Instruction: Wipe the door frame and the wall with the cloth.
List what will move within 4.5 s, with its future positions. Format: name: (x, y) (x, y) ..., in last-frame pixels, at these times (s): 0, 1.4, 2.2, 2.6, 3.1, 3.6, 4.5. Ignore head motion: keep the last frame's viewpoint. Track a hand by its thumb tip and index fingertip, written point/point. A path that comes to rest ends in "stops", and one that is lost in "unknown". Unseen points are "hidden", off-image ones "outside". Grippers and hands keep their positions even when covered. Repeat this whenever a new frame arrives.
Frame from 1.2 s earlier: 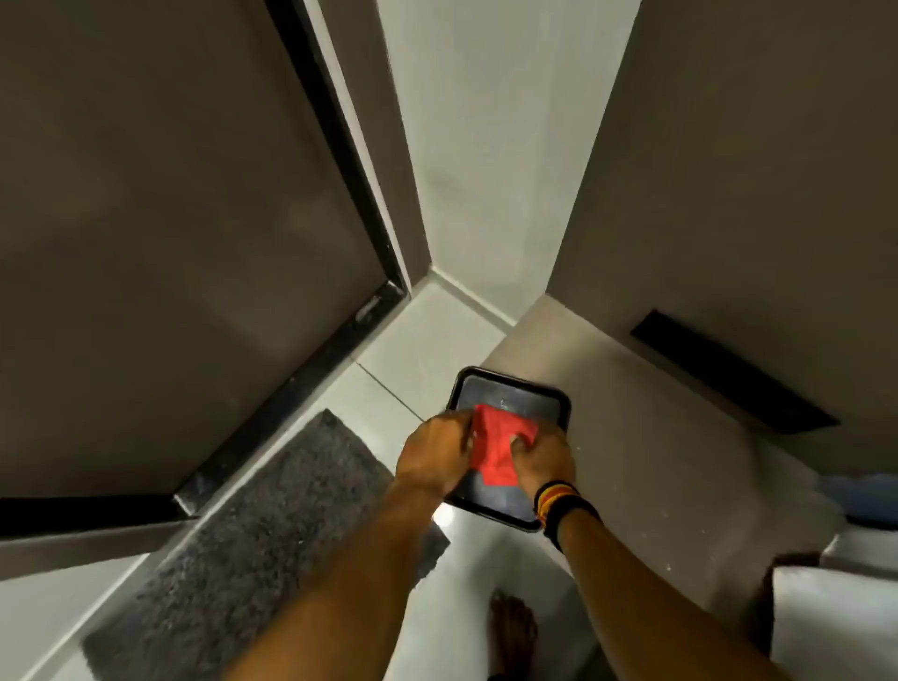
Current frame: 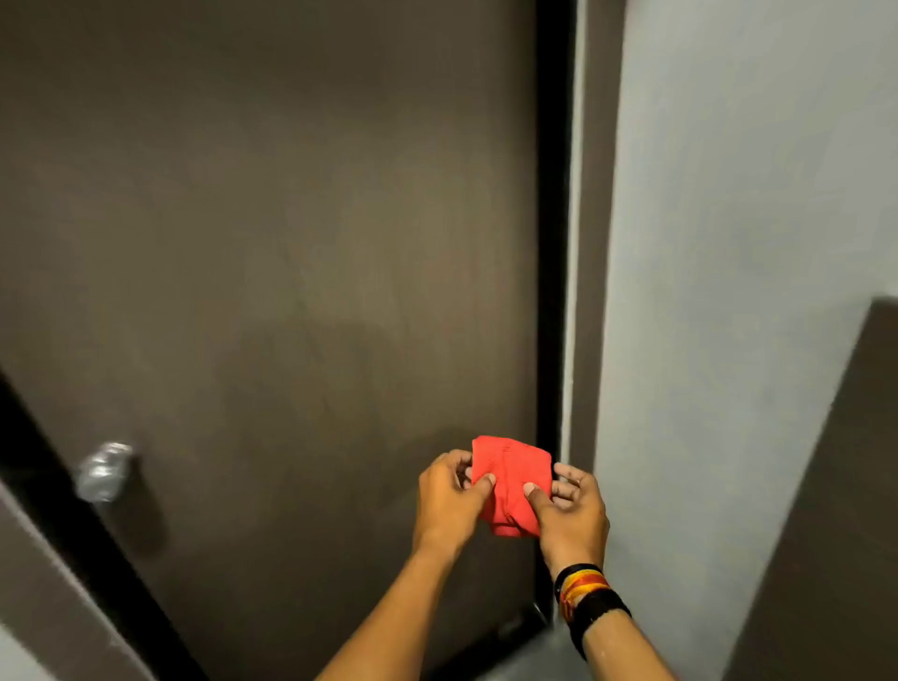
red cloth: (511, 483) outside outside outside outside outside hidden
left hand: (489, 480)/(486, 471) outside outside outside outside outside outside
right hand: (526, 486)/(552, 468) outside outside outside outside outside unknown

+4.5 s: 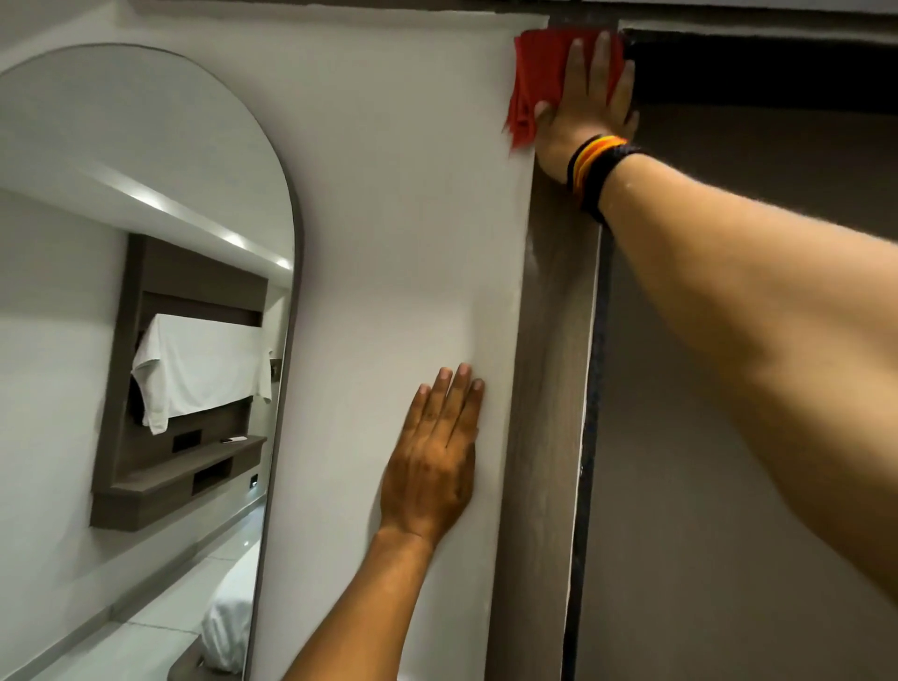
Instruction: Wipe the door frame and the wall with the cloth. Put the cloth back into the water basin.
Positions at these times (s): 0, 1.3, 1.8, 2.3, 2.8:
red cloth: (564, 81) outside outside hidden hidden
left hand: (458, 431)/(467, 380) outside outside unknown
right hand: (548, 111)/(584, 50) outside outside unknown

